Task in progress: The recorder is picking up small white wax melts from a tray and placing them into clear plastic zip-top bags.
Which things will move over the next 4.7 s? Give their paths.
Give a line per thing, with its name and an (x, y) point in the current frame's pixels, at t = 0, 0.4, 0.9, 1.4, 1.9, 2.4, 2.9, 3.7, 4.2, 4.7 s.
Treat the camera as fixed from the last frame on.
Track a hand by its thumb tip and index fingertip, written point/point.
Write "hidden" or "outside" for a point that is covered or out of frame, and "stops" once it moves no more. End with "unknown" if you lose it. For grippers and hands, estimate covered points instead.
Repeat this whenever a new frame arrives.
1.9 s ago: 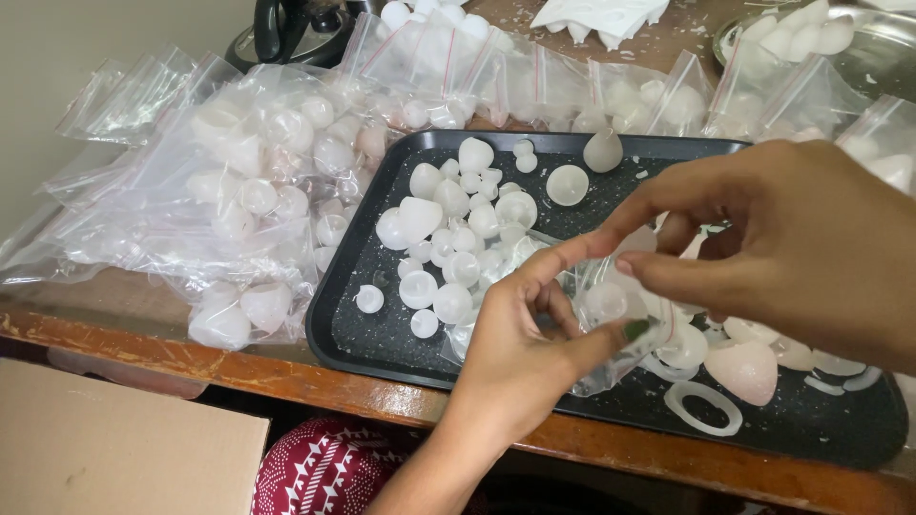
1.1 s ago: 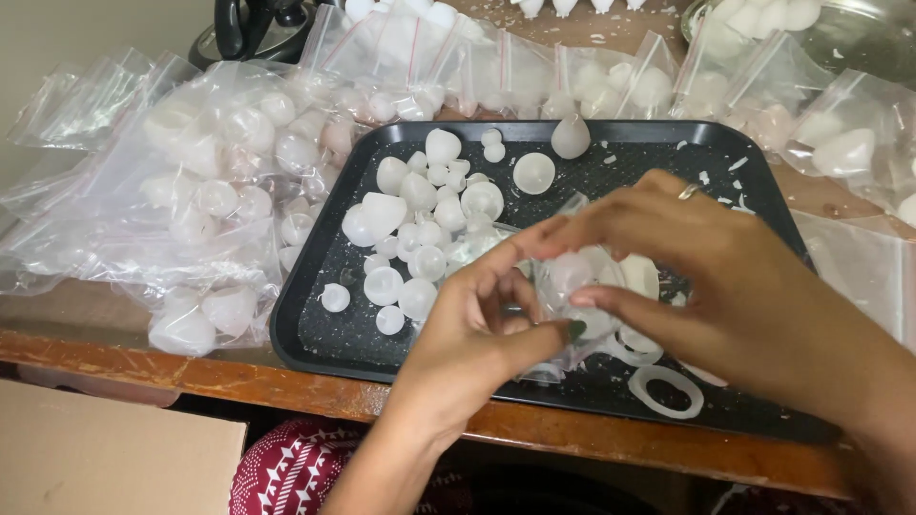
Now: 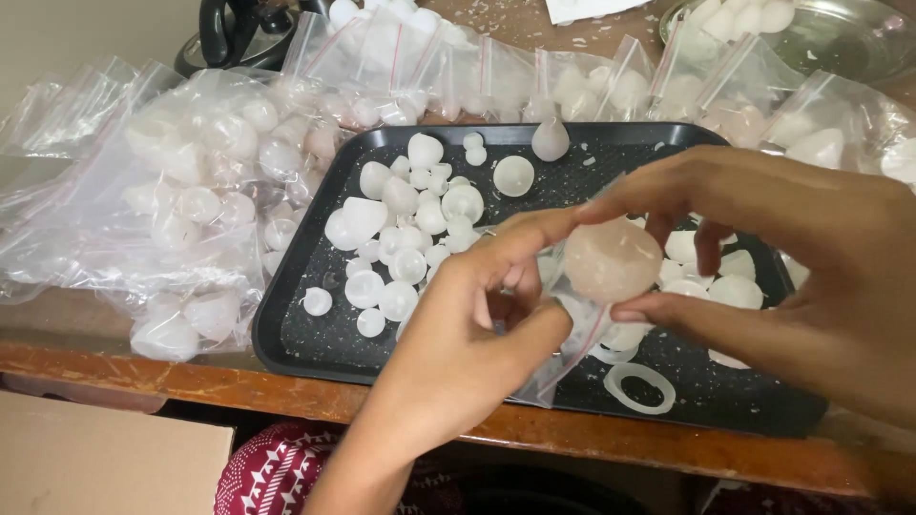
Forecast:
clear zip-top bag: (570, 315) (551, 318) (555, 283) (490, 277) (532, 270) (540, 312) (540, 316) (565, 312) (588, 316) (599, 318)
large pink wax melt: (613, 260) (544, 286) (540, 339) (419, 339) (494, 326) (503, 338) (515, 351) (523, 345) (527, 342) (531, 351)
left hand: (561, 324)/(590, 217) (484, 285)/(551, 214) (512, 269)/(497, 156) (415, 207)/(393, 134) (458, 230)/(429, 141) (542, 294)/(545, 235) (519, 300)/(490, 274) (507, 288)/(463, 262) (495, 290)/(465, 275) (532, 289)/(492, 258)
right hand: (628, 316)/(606, 218) (656, 326)/(638, 264) (625, 239)/(635, 200) (596, 279)/(610, 243) (650, 221)/(657, 187) (614, 275)/(620, 204) (614, 289)/(613, 184) (602, 286)/(606, 151) (601, 297)/(585, 162) (598, 302)/(593, 129)

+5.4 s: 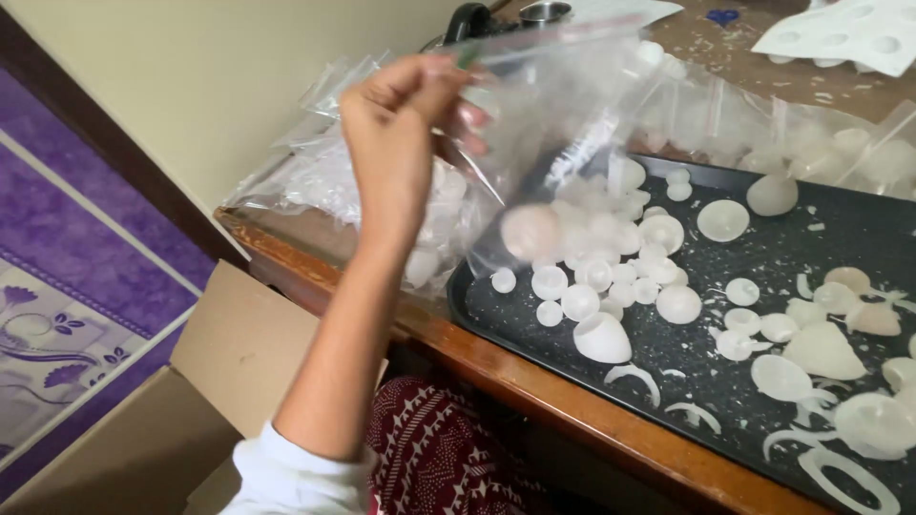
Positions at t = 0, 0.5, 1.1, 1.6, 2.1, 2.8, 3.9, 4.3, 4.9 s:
clear zip-top bag: (551, 143) (385, 146) stops
large pink wax melt: (531, 232) (478, 203) (414, 167) stops
left hand: (449, 73)/(473, 76) (355, 97)/(300, 87) (586, 157)/(573, 48) outside outside outside (767, 342)/(864, 218) (761, 343)/(863, 208) (755, 343)/(850, 214)

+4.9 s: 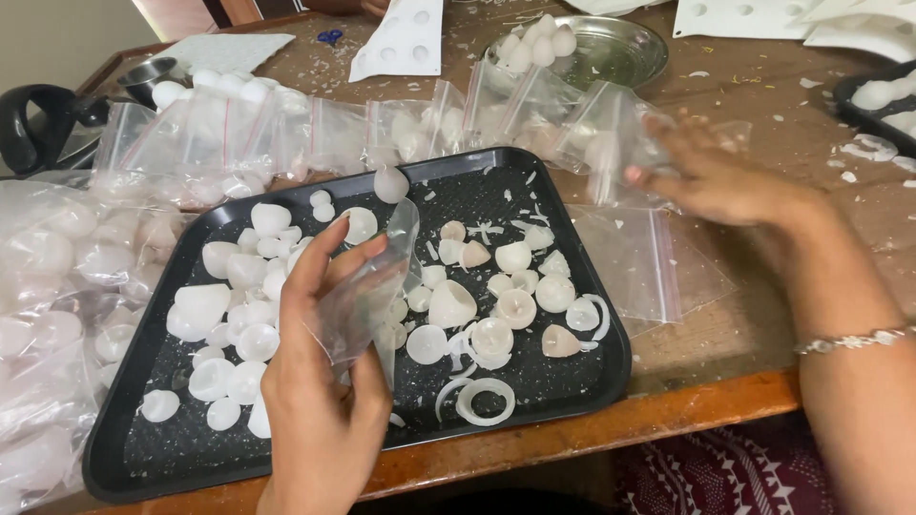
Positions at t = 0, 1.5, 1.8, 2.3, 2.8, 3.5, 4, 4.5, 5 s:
clear zip-top bag: (365, 293) (321, 280) (264, 281) (291, 260) (269, 268) (178, 290) (290, 317) (301, 345) (78, 324)
zip-top bag with a few white wax melts: (658, 150) (556, 149) stops
small white wax melt: (386, 332) (386, 332) (386, 332) (386, 332) (386, 332) (386, 343) (374, 315) (346, 356) hidden
left hand: (349, 352)/(328, 226) (302, 289)/(338, 254) (225, 282)/(240, 240) (399, 335)/(365, 283) (309, 338)/(307, 305) (252, 363)/(277, 280) (367, 377)/(371, 301) (298, 371)/(299, 277) (117, 383)/(88, 279)
right hand: (638, 160)/(651, 102) (421, 251)/(406, 237) (429, 279)/(416, 262) (413, 261)/(433, 202) (407, 295)/(425, 233) (376, 374)/(363, 324) (380, 334)/(340, 294) (386, 353)/(357, 310) (304, 383)/(282, 317)

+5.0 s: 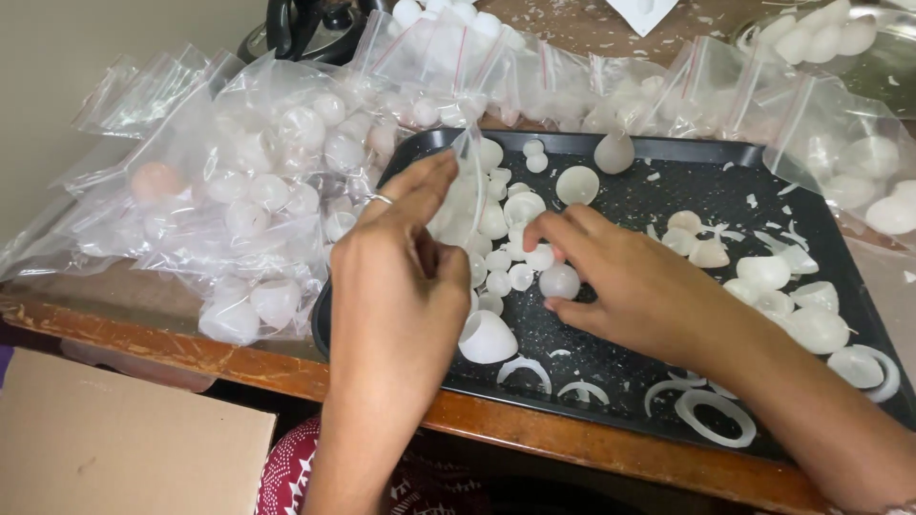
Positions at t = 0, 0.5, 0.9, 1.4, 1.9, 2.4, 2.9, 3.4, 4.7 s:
clear zip-top bag: (458, 193) (552, 244) (527, 243) (544, 216) (584, 203) (567, 214) (561, 216) (560, 213) (484, 211)
round white wax melt: (560, 282) (566, 247) (469, 308) (557, 265) (558, 260) (560, 255) (555, 263) (585, 275) hidden
white cup-shaped wax melt: (577, 185) (577, 185) (577, 185) (577, 185) (581, 172) (589, 151) (569, 185) (560, 232) (475, 271)
left hand: (437, 255)/(445, 157) (556, 289)/(574, 189) (486, 241)/(500, 143) (486, 199)/(501, 170) (548, 195)/(528, 195) (549, 180)/(530, 197) (534, 175)/(520, 188) (513, 159)/(529, 166) (427, 143)/(431, 135)
right hand: (542, 311)/(531, 244) (603, 270)/(599, 225) (598, 272)/(616, 245) (662, 184)/(673, 151) (585, 195)/(592, 158) (652, 127)/(602, 121) (589, 207)/(570, 172) (609, 221)/(594, 196) (549, 241)/(525, 199)

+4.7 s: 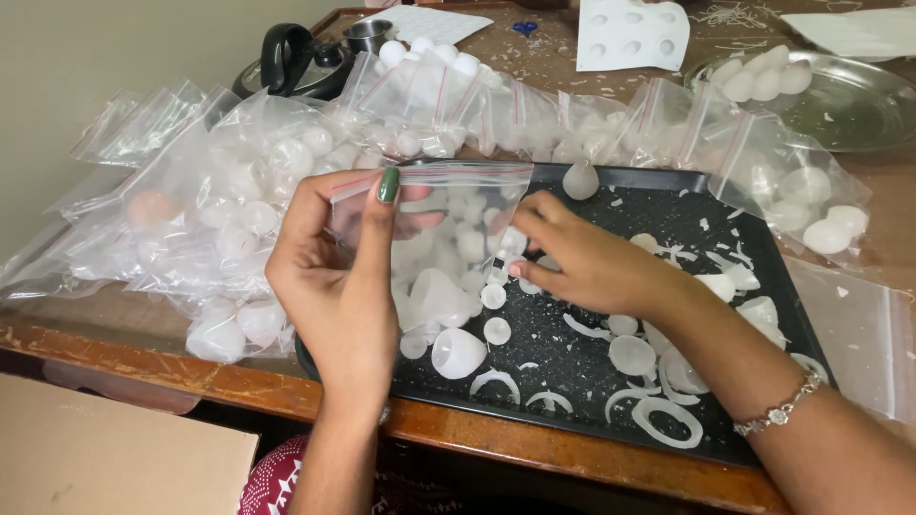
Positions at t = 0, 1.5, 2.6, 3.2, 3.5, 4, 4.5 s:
clear zip-top bag: (437, 243) (445, 271) (446, 261) (456, 254) (444, 256) (447, 269) (457, 275)
large white cone wax melt: hidden (508, 215) (494, 245) (499, 265) (482, 283) (482, 289) (480, 296)
left hand: (382, 185)/(387, 177) (427, 210)/(423, 203) (368, 189)/(412, 173) (406, 198)/(425, 181) (410, 204)/(417, 185) (441, 220)/(446, 204) (454, 233)/(453, 229)
right hand: (511, 268)/(488, 229) (530, 226)/(493, 188) (518, 290)/(513, 239) (538, 197)/(535, 134) (534, 202)/(526, 143) (512, 222)/(507, 154) (491, 233)/(506, 132)

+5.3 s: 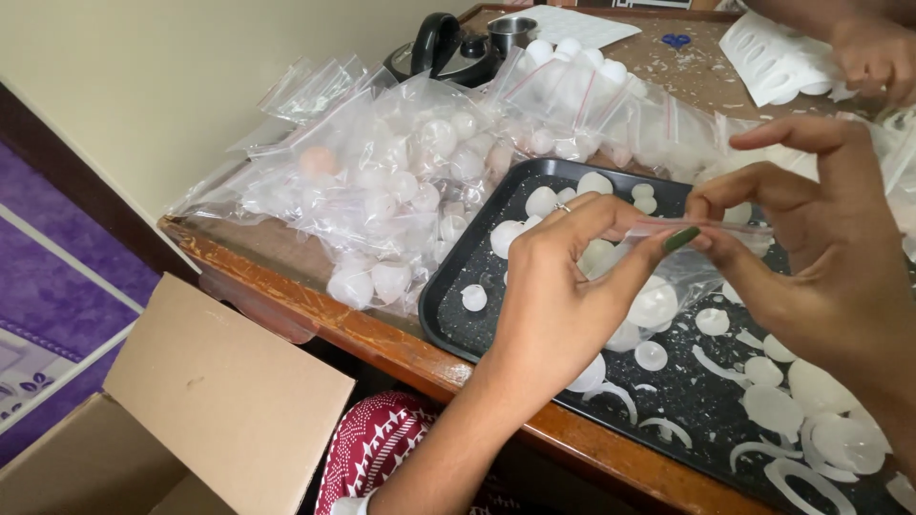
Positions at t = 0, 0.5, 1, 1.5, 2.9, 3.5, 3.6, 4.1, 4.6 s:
clear zip-top bag: (673, 272) (583, 156) (453, 134) (426, 131) (493, 149) stops
left hand: (665, 242)/(659, 231) (541, 43)/(547, 54) (500, 146)/(495, 80) (492, 178)/(487, 133) (600, 227)/(616, 195) (633, 237)/(639, 192) (636, 237)/(640, 193) (641, 249)/(650, 212) (651, 257)/(653, 219)
right hand: (693, 245)/(742, 149) (771, 181)/(781, 155) (731, 205)/(713, 196) (743, 205)/(712, 210) unknown

